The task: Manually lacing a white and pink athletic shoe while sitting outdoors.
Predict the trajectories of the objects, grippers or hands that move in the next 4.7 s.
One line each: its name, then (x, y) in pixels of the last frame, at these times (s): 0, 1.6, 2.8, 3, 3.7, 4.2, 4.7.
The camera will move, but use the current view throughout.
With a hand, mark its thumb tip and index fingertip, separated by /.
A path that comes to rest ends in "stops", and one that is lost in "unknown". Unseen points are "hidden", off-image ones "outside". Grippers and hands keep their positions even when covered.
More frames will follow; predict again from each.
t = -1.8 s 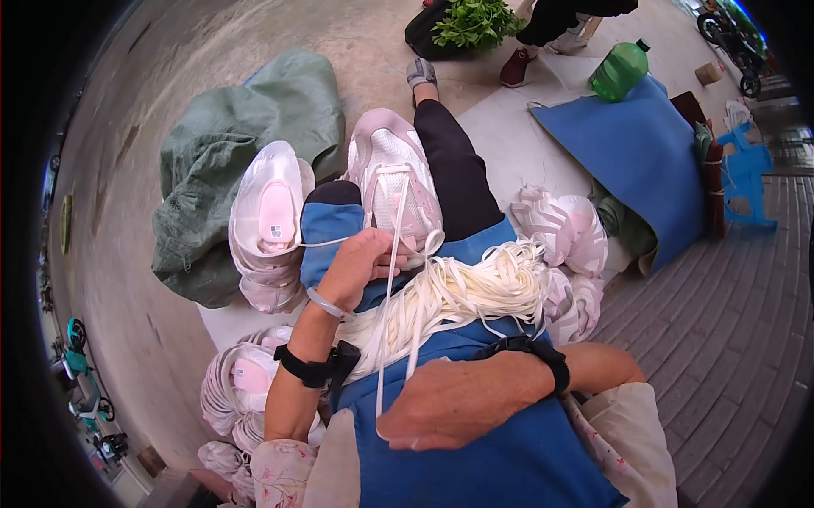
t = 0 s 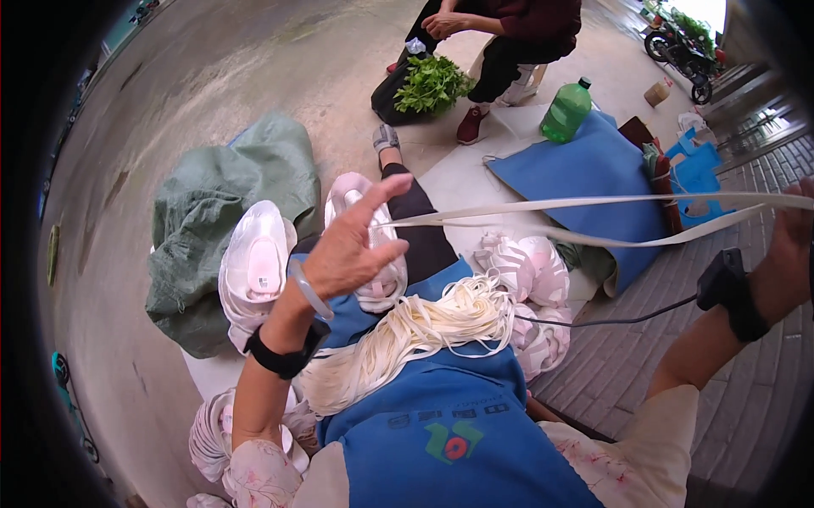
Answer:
flat white shoelace: (509, 208) (316, 242) (361, 231) (354, 237) (362, 229) (358, 233) (375, 258)

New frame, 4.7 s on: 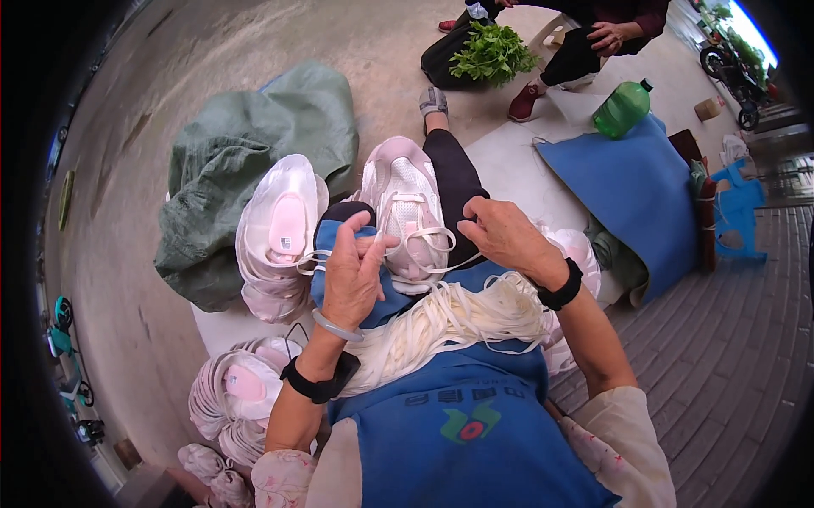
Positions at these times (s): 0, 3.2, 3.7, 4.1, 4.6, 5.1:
flat white shoelace: (422, 234) (362, 230) (354, 240) (361, 231) (401, 211) (407, 218)
right hand: (461, 222)/(470, 219) (420, 202)/(415, 190) (403, 212)/(395, 198) (393, 220)/(393, 211) (684, 191)/(675, 189) (450, 242)/(440, 226)

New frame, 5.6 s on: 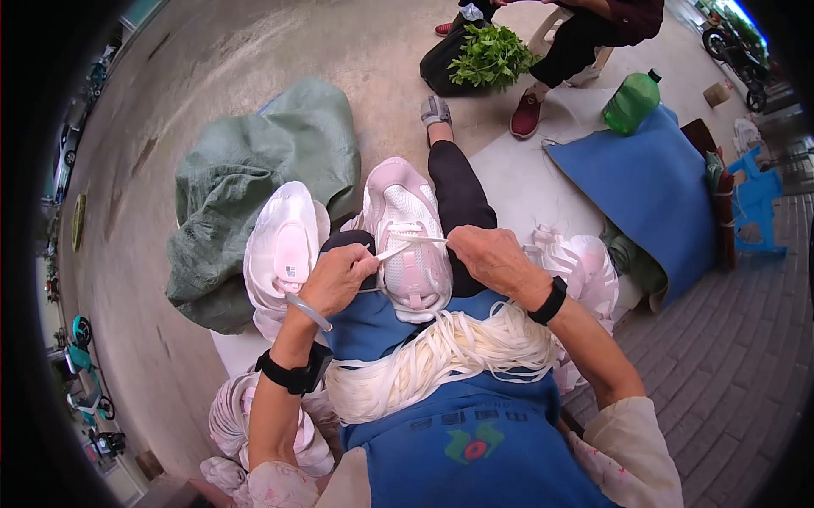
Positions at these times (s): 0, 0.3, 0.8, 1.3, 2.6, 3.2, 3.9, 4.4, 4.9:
flat white shoelace: (410, 241) (412, 232) (410, 235) (405, 234) (395, 231) (413, 229) (390, 230) (383, 229) (386, 248)
left hand: (371, 262)/(368, 271) (369, 246)/(365, 239) (364, 257)/(364, 257) (372, 240)/(368, 241) (387, 258)/(375, 236) (394, 255)/(392, 233) (393, 254)/(382, 234) (386, 245)/(385, 239) (399, 257)/(427, 279)
right hand: (452, 246)/(460, 247) (485, 235)/(483, 226) (463, 271)/(461, 261) (447, 240)/(449, 241) (432, 264)/(436, 234) (446, 254)/(435, 235) (395, 267)/(395, 258) (393, 248)/(399, 240) (398, 439)/(404, 432)

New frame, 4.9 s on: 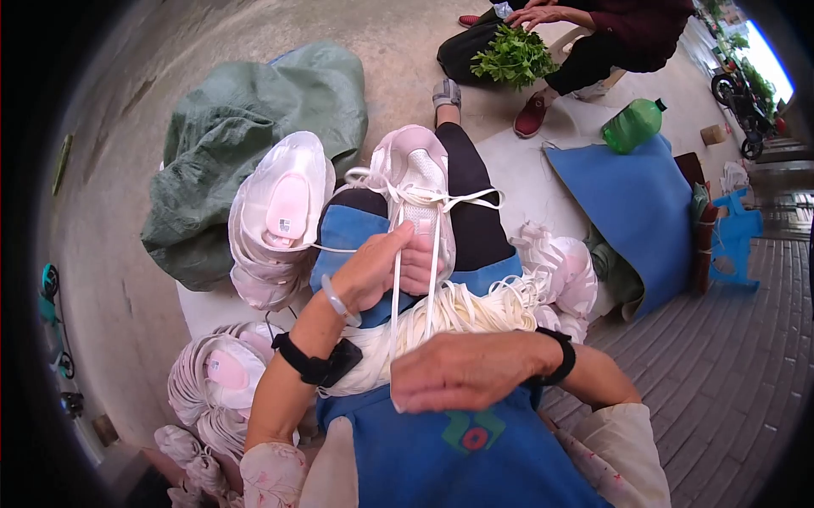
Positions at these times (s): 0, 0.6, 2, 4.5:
flat white shoelace: (417, 203) (459, 239) (412, 204) (417, 232)
left hand: (410, 221)/(433, 250) (568, 389)/(563, 387) (403, 224)/(401, 191) (435, 249)/(450, 256)
right hand: (409, 409)/(411, 403) (466, 232)/(441, 251) (431, 208)/(435, 208) (425, 287)/(424, 282)

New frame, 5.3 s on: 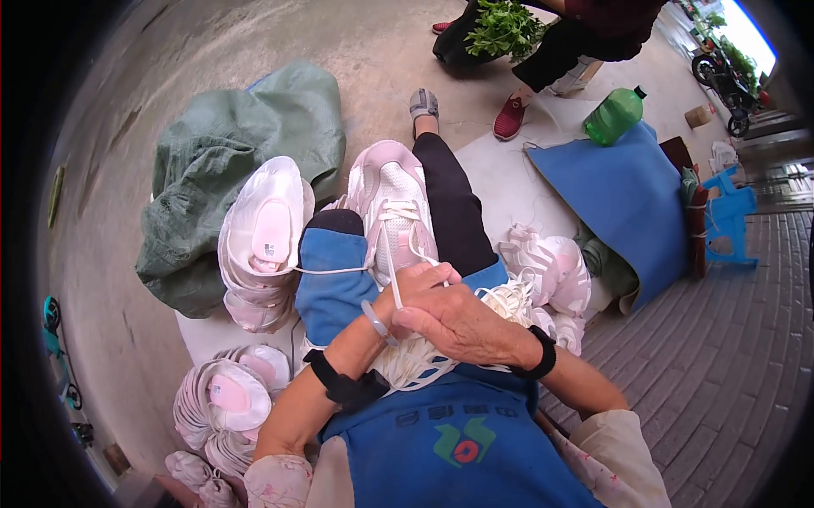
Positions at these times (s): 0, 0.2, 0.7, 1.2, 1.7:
flat white shoelace: (394, 241) (403, 228) stops
left hand: (448, 268)/(455, 286) (341, 266)/(345, 285) (149, 305)/(150, 302) (187, 265)/(198, 254) (359, 246)/(359, 243)
right hand: (412, 312)/(414, 315) (478, 253)/(471, 267) (517, 212)/(511, 221) (453, 268)/(452, 262) (463, 262)/(466, 257)

